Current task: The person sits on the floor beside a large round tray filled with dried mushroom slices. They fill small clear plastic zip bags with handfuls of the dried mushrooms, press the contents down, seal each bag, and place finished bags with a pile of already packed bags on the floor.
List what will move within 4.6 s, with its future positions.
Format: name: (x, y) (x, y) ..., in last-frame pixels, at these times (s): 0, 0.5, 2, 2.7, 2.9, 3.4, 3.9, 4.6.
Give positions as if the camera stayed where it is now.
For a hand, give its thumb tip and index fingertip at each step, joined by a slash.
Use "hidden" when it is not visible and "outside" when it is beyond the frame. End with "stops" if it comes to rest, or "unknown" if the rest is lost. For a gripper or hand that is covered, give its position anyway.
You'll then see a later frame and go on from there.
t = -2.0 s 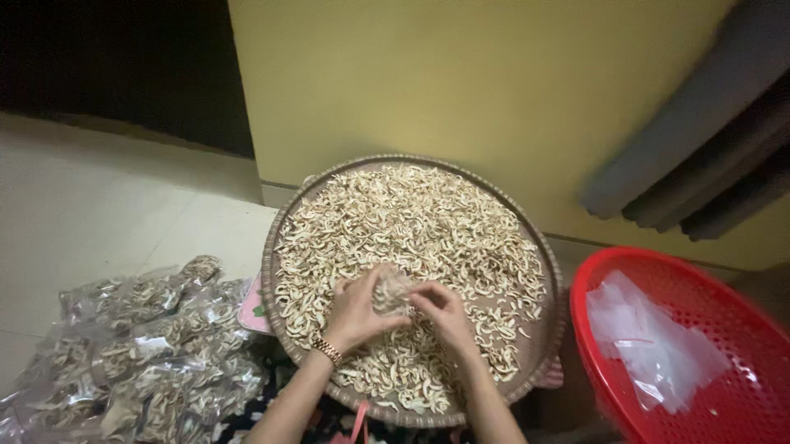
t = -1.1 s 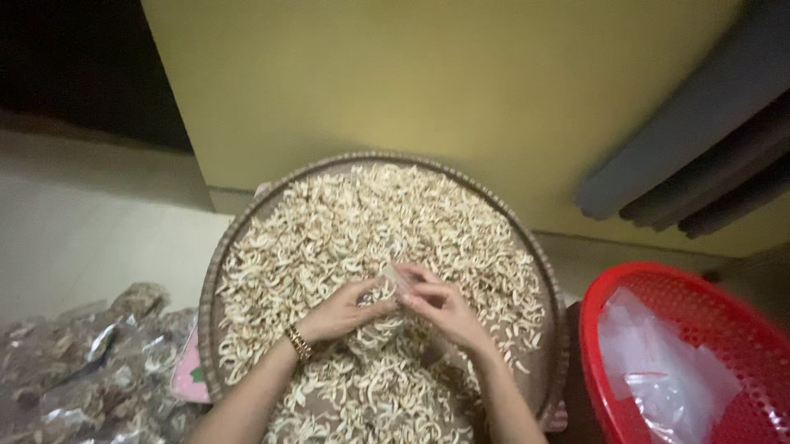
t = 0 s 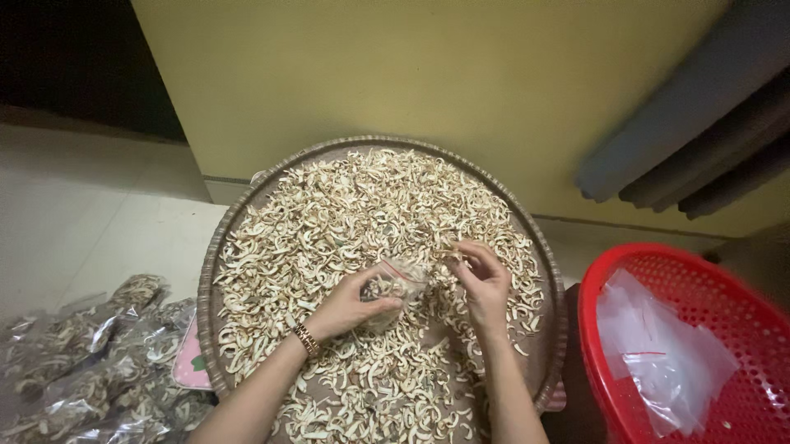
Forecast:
small clear zip bag: (391, 290) (389, 291) (381, 304) (254, 271) (111, 304) outside hidden hidden
handful of dried mushroom slices: (452, 257) (414, 268) hidden hidden hidden hidden hidden hidden
left hand: (402, 305)/(403, 271) (401, 305)/(400, 265) (399, 300)/(406, 283) (249, 246)/(258, 238) (82, 274)/(88, 265) (8, 377)/outside (153, 317)/(145, 294) (663, 367)/(674, 363)
right hand: (452, 260)/(453, 248) (421, 273)/(415, 269) (410, 277)/(395, 306) (421, 278)/(419, 286) (412, 285)/(412, 282) (402, 285)/(405, 288) (407, 294)/(414, 297) (433, 293)/(433, 295)

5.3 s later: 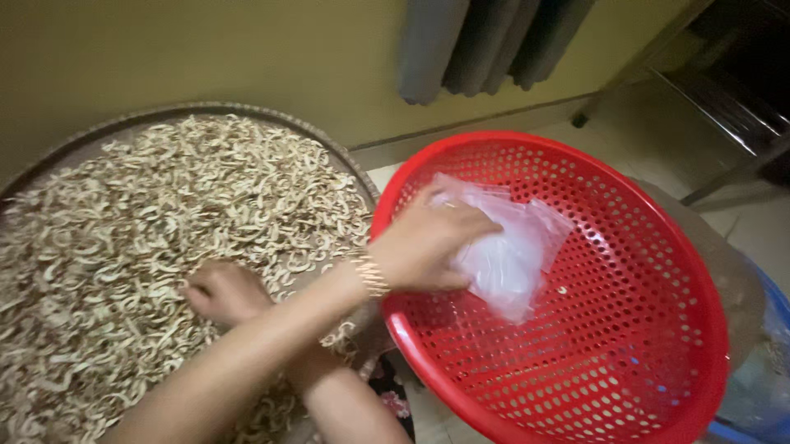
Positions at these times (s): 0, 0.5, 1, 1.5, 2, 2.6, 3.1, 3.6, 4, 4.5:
small clear zip bag: hidden (74, 290) (118, 282) (143, 278) (132, 314) (103, 307) (104, 302) (130, 305) (134, 306) (125, 304)
handful of dried mushroom slices: hidden hidden hidden hidden hidden hidden (179, 299) (152, 280) (142, 288) (125, 292)
left hand: (461, 279)/(492, 232) (88, 301)/(112, 256) (90, 309)/(73, 255) (30, 279)/(40, 270) (163, 331)/(113, 271) (143, 320)/(104, 275) (141, 314)/(104, 272) (158, 321)/(122, 277) (165, 324)/(129, 279) (159, 322)/(117, 275)
right hand: (173, 291)/(190, 301) (211, 242)/(199, 258) (171, 266)/(177, 273) (177, 258)/(186, 267) (148, 292)/(166, 297) (166, 269)/(175, 262) (172, 321)/(166, 293) (159, 302)/(151, 266) (149, 298)/(142, 274) (145, 293)/(133, 279)

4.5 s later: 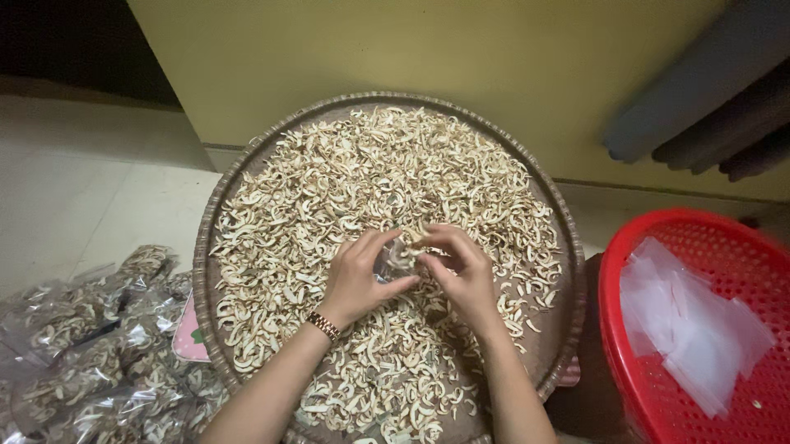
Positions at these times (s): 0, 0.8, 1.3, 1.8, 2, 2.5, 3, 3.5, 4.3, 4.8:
handful of dried mushroom slices: hidden hidden hidden hidden hidden (444, 234) (405, 249) (405, 250) hidden hidden
left hand: (417, 284)/(398, 233) (401, 279)/(398, 230) (405, 274)/(397, 233) (419, 277)/(393, 218) (421, 283)/(395, 221) (430, 299)/(415, 241) (413, 281)/(391, 231) (416, 290)/(397, 238) (421, 286)/(402, 232) (417, 275)/(374, 215)
right hand: (422, 257)/(420, 243) (399, 278)/(398, 263) (393, 275)/(393, 276) (418, 283)/(435, 245) (404, 306)/(401, 258) (442, 241)/(444, 228) (420, 259)/(412, 243) (412, 262)/(414, 245) (405, 262)/(409, 253) (408, 292)/(426, 245)

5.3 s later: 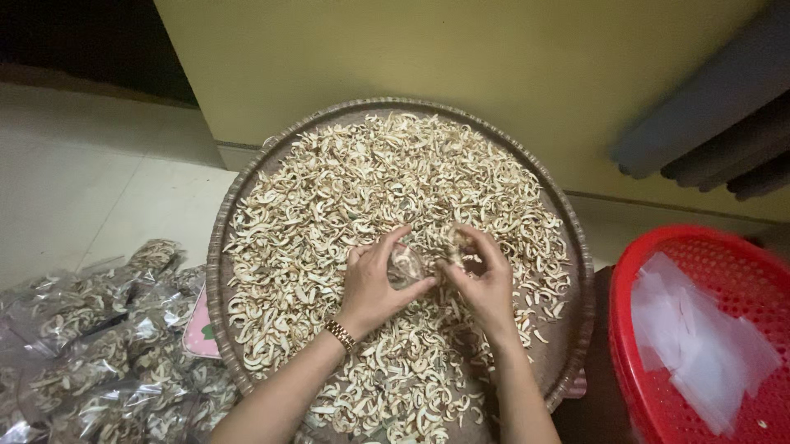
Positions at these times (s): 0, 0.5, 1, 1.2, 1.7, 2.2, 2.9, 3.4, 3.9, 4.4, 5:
small clear zip bag: (405, 265) (413, 270) (417, 268) (417, 271) (415, 269) (412, 271) (402, 274) (416, 268) (404, 247) stops
handful of dried mushroom slices: (458, 250) (424, 249) (435, 252) (433, 255) hidden hidden hidden hidden hidden hidden hidden
left hand: (436, 288)/(409, 228) (436, 299)/(412, 231) (435, 293)/(419, 243) (436, 298)/(424, 242) (437, 296)/(416, 255) (433, 295)/(411, 254) (422, 284)/(409, 264) (440, 305)/(421, 244) (404, 252)/(401, 232) (397, 248)/(389, 232) (403, 251)/(403, 239)
right hand: (442, 265)/(453, 234) (426, 271)/(427, 246) (449, 262)/(449, 245) (433, 266)/(440, 253) (446, 260)/(449, 253) (442, 264)/(441, 254) (399, 292)/(398, 281) (428, 276)/(424, 268) (436, 267)/(431, 248) (452, 255)/(447, 239) (413, 281)/(408, 253)

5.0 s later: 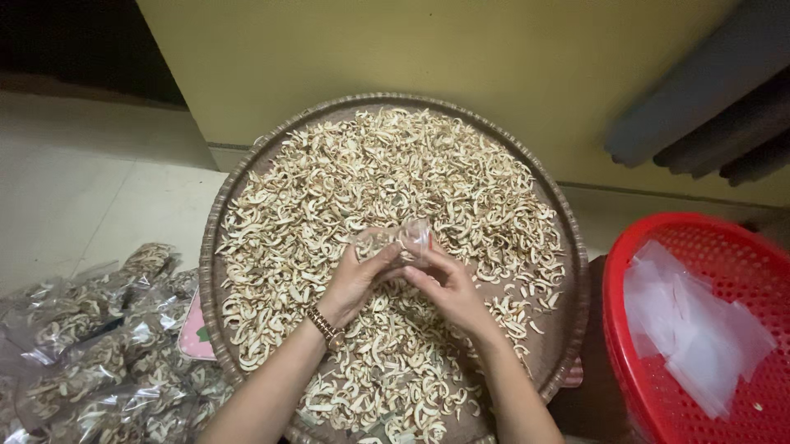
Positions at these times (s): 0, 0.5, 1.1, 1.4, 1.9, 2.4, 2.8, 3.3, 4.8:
small clear zip bag: (395, 245) (394, 243) (409, 244) (408, 258) (388, 245) (65, 299) (12, 360) hidden hidden
left hand: (394, 247)/(395, 235) (393, 251)/(397, 233) (376, 231)/(406, 240) (379, 227)/(391, 211) (398, 260)/(395, 226) (42, 265)/(56, 258) (13, 324)/(9, 324) (58, 298)/(27, 288) (419, 269)/(419, 258)
right hand: (405, 276)/(400, 248) (416, 267)/(412, 245) (438, 253)/(434, 250) (441, 258)/(438, 258) (445, 250)/(440, 241) (423, 264)/(422, 259) (422, 268)/(420, 262) (420, 270)/(418, 263) (665, 375)/(703, 328)

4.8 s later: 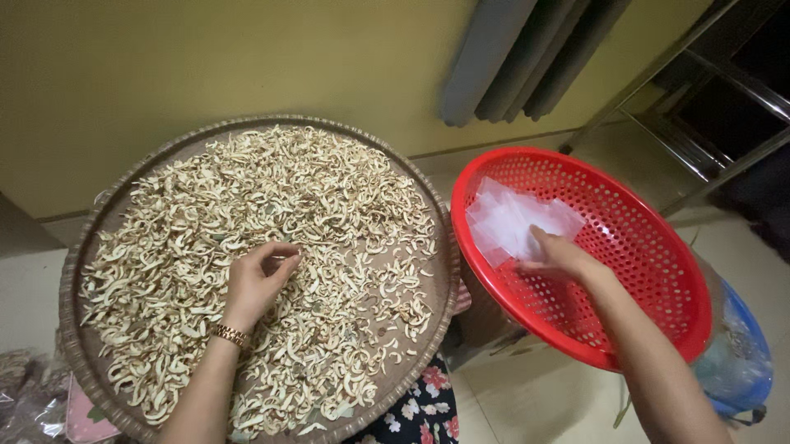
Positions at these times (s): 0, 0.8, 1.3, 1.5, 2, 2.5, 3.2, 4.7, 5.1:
bunch of empty clear zip bags: (518, 226) (545, 193) (379, 200) (371, 234) (371, 235) (382, 231) stops
small clear zip bag: hidden hidden hidden hidden hidden (311, 263) (237, 230) (259, 241) (251, 240)
left hand: (297, 259)/(295, 250) (296, 260)/(296, 251) (297, 261)/(296, 251) (298, 262)/(298, 253) (302, 266)/(301, 253) (284, 255)/(283, 244) (256, 251)/(212, 202) (256, 259)/(221, 214) (293, 272)/(237, 205)
right hand: (512, 269)/(526, 226) (571, 200)/(557, 179) (399, 231)/(382, 199) (396, 271)/(382, 256) (396, 253)/(402, 252) (310, 286)/(315, 251) (284, 229)/(282, 211) (288, 244)/(280, 241) (284, 243)/(276, 237)

